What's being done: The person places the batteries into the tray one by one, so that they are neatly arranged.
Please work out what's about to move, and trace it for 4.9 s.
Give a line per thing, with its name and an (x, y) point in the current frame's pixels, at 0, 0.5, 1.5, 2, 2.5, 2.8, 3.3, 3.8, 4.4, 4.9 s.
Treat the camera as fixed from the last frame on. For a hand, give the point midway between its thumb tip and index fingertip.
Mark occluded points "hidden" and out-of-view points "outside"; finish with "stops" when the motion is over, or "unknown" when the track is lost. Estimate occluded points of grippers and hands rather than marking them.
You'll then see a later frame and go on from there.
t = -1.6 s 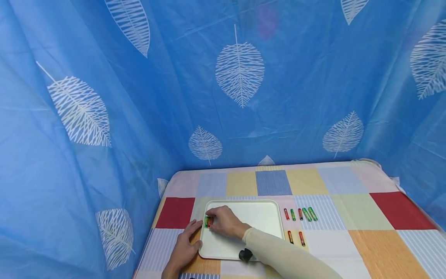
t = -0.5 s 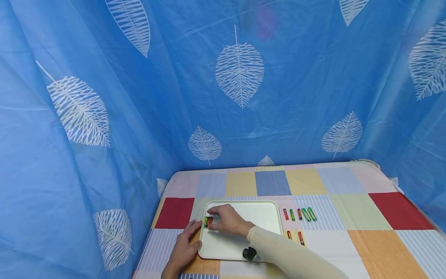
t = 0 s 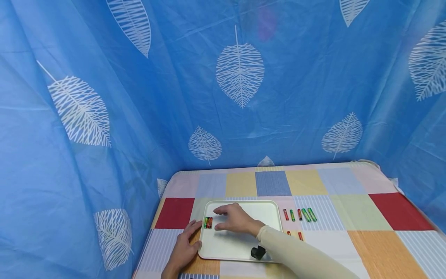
right hand: (215, 221) (226, 218) (259, 215) (275, 218) (287, 221) (294, 223) (301, 229) (301, 235) stops

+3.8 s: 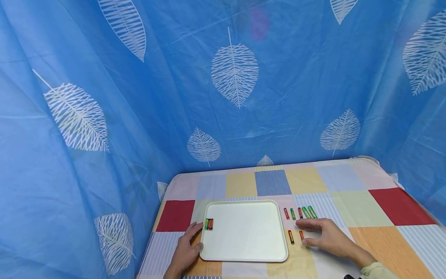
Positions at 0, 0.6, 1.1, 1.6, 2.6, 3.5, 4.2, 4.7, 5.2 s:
red battery: (302, 236) (302, 236) (301, 236) (301, 235) (293, 222) (265, 215) (242, 216) (232, 221) (222, 223)
right hand: (301, 233) (300, 236) (300, 235) (299, 235) (293, 223) (264, 216) (241, 217) (230, 221) (221, 224)

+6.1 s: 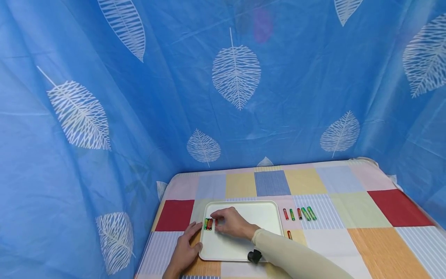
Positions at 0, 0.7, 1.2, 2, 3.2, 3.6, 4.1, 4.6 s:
right hand: (214, 224) (211, 225) (210, 225) (212, 222) (238, 216) (250, 217) (269, 219) (288, 224)

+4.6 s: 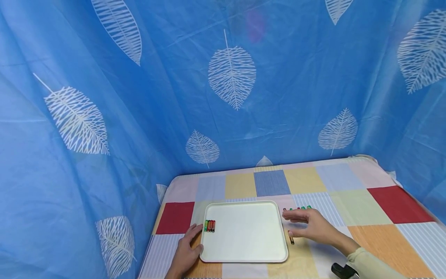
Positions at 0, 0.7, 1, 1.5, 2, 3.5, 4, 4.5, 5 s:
orange and black battery: (291, 239) (291, 239) (291, 239) (291, 239) (291, 239) (288, 231) (280, 227) (268, 223) (255, 220)
right hand: (288, 224) (293, 230) (293, 232) (292, 233) (290, 236) (288, 232) (279, 227) (268, 224) (254, 220)

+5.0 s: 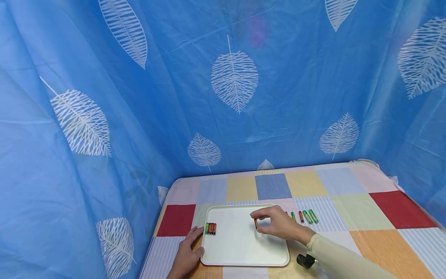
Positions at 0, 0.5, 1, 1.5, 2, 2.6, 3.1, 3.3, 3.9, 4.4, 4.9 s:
orange and black battery: (256, 224) (246, 223) (231, 225) (223, 227) (219, 228) stops
right hand: (256, 224) (245, 223) (230, 225) (221, 227) (218, 228) (215, 229) (214, 229) (215, 228) (223, 226) (238, 223) (254, 220)

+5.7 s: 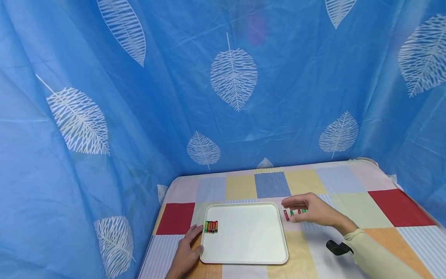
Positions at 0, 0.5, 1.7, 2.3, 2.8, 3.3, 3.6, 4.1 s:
green battery: (312, 214) (312, 214) (312, 214) (312, 214) (313, 213) (305, 209) (292, 208) (274, 212)
right hand: (288, 211) (308, 208) (313, 213) (310, 214) (312, 213) (305, 209) (294, 209) (275, 213)

